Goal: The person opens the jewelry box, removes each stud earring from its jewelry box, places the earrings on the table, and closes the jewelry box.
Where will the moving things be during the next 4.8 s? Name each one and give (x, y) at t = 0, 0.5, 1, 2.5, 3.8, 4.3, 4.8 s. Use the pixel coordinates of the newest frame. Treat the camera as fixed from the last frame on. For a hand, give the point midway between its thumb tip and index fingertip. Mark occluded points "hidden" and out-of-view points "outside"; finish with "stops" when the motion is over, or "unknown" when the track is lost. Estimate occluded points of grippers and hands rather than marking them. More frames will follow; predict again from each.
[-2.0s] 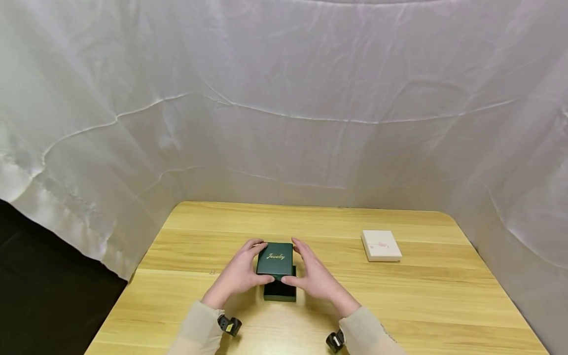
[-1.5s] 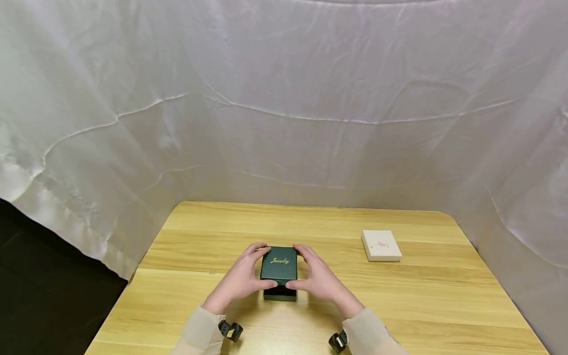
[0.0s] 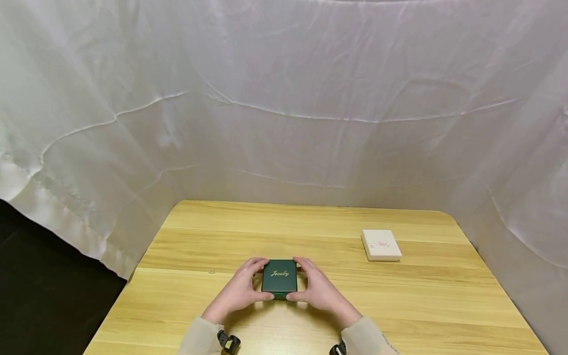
green jewelry box lid with gold lettering: (280, 276) (280, 277) (280, 279) (280, 281) (280, 281) (278, 280) (263, 275)
green jewelry box base with black insert: (280, 298) (280, 298) (280, 298) (280, 298) (280, 299) (277, 299) (262, 293)
left hand: (273, 277) (274, 278) (274, 279) (274, 282) (272, 276) (269, 274) (254, 270)
right hand: (291, 276) (291, 277) (291, 278) (291, 280) (292, 278) (290, 275) (276, 272)

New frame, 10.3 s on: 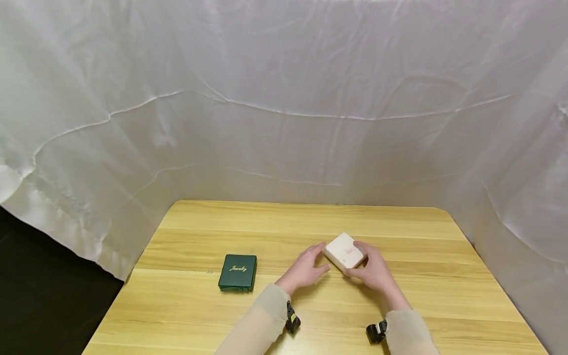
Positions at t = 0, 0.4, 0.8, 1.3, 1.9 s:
white jewelry box lid with pink print: hidden (335, 255) (327, 259) (316, 266) hidden
white jewelry box base with black insert: hidden (328, 268) (322, 274) (314, 283) hidden

